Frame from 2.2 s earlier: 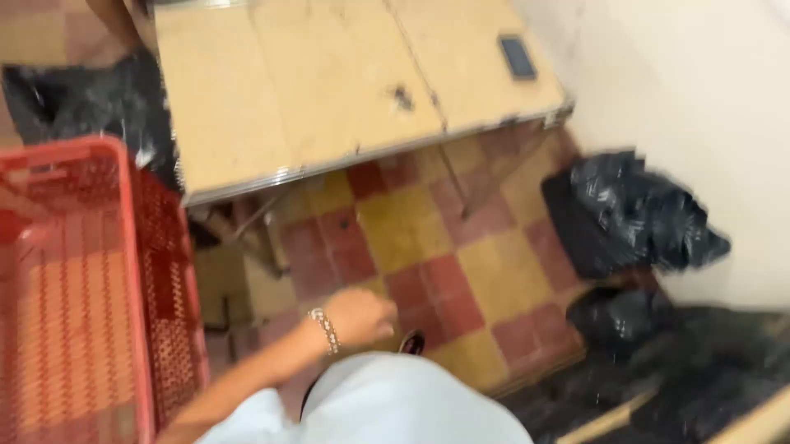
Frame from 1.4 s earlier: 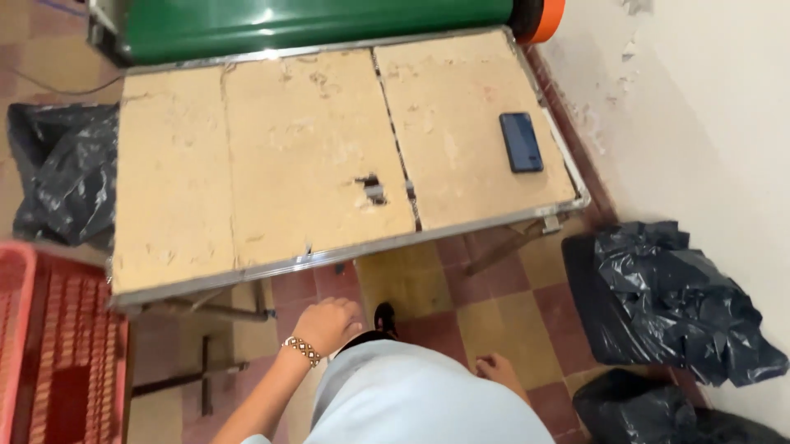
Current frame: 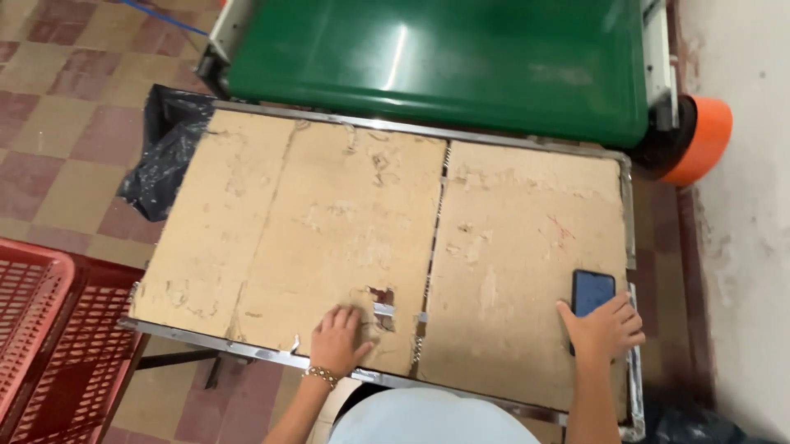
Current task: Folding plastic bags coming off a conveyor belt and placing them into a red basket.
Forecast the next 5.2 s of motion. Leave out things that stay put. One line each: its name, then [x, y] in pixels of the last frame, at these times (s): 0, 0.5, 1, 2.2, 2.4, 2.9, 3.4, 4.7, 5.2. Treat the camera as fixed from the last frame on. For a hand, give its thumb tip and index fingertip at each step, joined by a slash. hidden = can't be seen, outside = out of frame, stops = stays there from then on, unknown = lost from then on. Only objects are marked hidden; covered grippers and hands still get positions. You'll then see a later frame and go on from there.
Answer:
left hand: [374, 345]/[358, 311] [325, 278]/[317, 251] [307, 258]/[296, 233] stops
right hand: [557, 303]/[626, 296] [441, 279]/[477, 261] [445, 276]/[482, 263] [446, 277]/[481, 262] [447, 277]/[482, 262] [447, 279]/[480, 263] [447, 276]/[480, 263] stops

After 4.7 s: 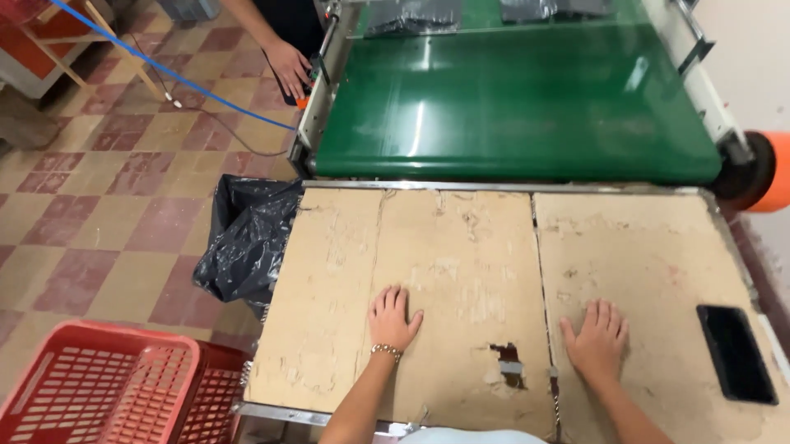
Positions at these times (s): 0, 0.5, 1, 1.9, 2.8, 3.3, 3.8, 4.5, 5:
narrow black plastic bag stack: [415, 15] [415, 15] [415, 15] [415, 15] [415, 15] [415, 15] [417, 73] outside [197, 320]
wide black plastic bag stack: [555, 10] [555, 10] [555, 10] [555, 10] [555, 10] [555, 10] [565, 100] [542, 197] [542, 197]
left hand: [421, 314]/[405, 291] [420, 313]/[404, 292] [420, 312]/[405, 291] [420, 313]/[405, 293] [424, 256]/[416, 256] [410, 198]/[412, 205] [377, 187]/[388, 192] [338, 315]/[343, 315] [317, 303]/[320, 302]
right hand: [562, 323]/[592, 303] [561, 319]/[591, 301] [562, 319]/[592, 301] [560, 322]/[592, 301] [569, 266]/[580, 262] [581, 205]/[566, 210] [572, 189]/[562, 199] [447, 280]/[449, 256] [476, 369]/[470, 349]

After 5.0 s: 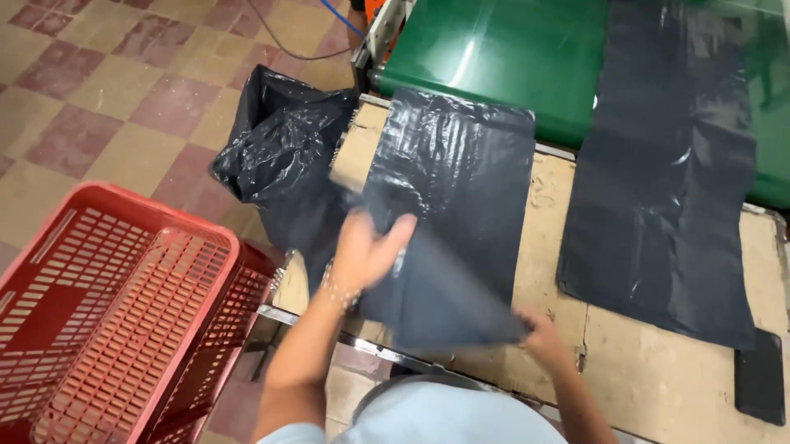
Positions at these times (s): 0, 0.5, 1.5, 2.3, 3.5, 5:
narrow black plastic bag stack: [438, 216] [467, 185] [467, 212] [473, 244] [450, 284] [467, 288]
wide black plastic bag stack: [667, 173] [667, 173] [667, 173] [667, 173] [667, 173] [720, 257]
left hand: [408, 227]/[405, 227] [368, 244]/[346, 242] [477, 253]/[471, 222] [405, 191]/[422, 208] [355, 316]/[352, 303] [469, 248]/[462, 227]
right hand: [512, 330]/[511, 310] [507, 255]/[523, 254] [512, 188]/[542, 172] [512, 258]/[522, 243] [511, 365]/[497, 355] [698, 307]/[723, 307]

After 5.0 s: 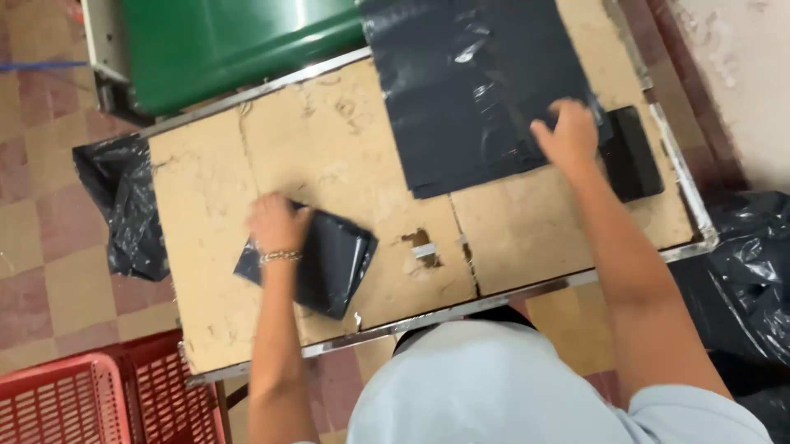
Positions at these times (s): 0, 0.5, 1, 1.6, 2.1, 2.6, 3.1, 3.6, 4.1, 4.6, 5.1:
wide black plastic bag stack: [481, 86] [488, 64] [501, 59] [476, 141] [461, 119] [466, 114] [483, 171] [487, 180] [502, 189] [541, 179] [554, 177]
left hand: [311, 211]/[290, 197] [508, 196]/[483, 143] [434, 211]/[442, 199] [352, 81]/[370, 94] [375, 123]/[361, 120] [468, 131]/[454, 119] [366, 140]/[394, 150] [447, 257]/[443, 237] [490, 258]/[482, 260] [488, 121]/[493, 170] [519, 140]/[497, 136]
right hand: [532, 125]/[553, 109] [553, 92]/[573, 85] [620, 113]/[602, 78] [612, 101]/[603, 91] [510, 42]/[527, 30] [497, 28]/[509, 13] [568, 162]/[566, 166] [548, 223]/[522, 200] [504, 258]/[481, 212] [553, 239]/[555, 236] [563, 227]/[556, 223]

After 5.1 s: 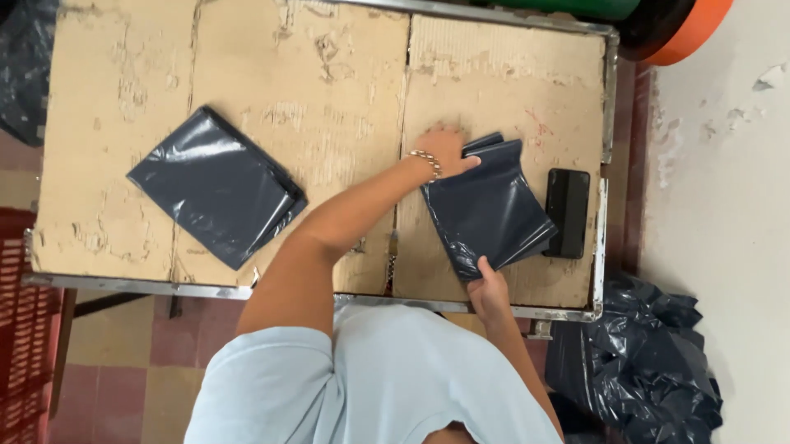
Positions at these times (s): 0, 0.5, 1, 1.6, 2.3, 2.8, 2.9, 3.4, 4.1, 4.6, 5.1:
narrow black plastic bag stack: [216, 185] [216, 185] [216, 185] [216, 185] [66, 240] outside outside outside outside stops
wide black plastic bag stack: [489, 207] [487, 213] [335, 174] [247, 177] [91, 216] outside outside outside outside stops
left hand: [475, 158]/[458, 145] [469, 168]/[456, 139] [260, 168]/[239, 134] [209, 129]/[186, 108] outside unknown
right hand: [480, 255]/[476, 248] [478, 257]/[475, 253] [376, 229]/[386, 211] [249, 224]/[280, 216] [150, 224]/[137, 193] outside outside outside [147, 215]/[162, 182] [353, 165]/[390, 135] [377, 179]/[407, 152]

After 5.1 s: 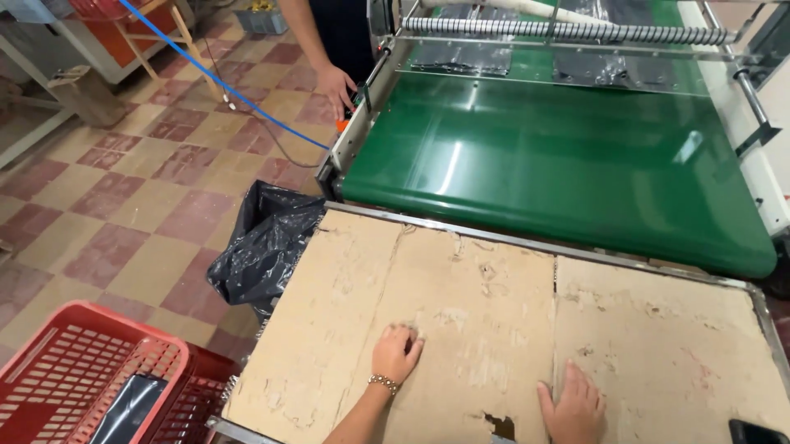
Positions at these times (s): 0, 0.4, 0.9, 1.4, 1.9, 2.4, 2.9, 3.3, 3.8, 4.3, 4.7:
narrow black plastic bag stack: [463, 49] [463, 49] [463, 49] [463, 49] [463, 49] [427, 148] [395, 203] [363, 312] [402, 309] [397, 302] [392, 324]
wide black plastic bag stack: [611, 59] [611, 59] [611, 59] [611, 59] [611, 59] [623, 178] [606, 286] stops
left hand: [422, 340]/[414, 343] [424, 339]/[414, 343] [426, 344]/[413, 342] [422, 287]/[414, 297] [407, 232]/[413, 243] [387, 216]/[399, 223] [359, 277]/[363, 282] [274, 436]/[281, 441] [323, 266]/[324, 255] [299, 367]/[291, 371] [340, 360]/[326, 341]
right hand: [539, 387]/[570, 365] [539, 382]/[569, 362] [540, 381]/[562, 366] [570, 332]/[574, 325] [581, 263]/[576, 264] [594, 251]/[588, 263] [477, 359]/[515, 339] [419, 401]/[405, 393] [447, 345]/[465, 335] [450, 400]/[472, 385] [468, 364]/[491, 338]

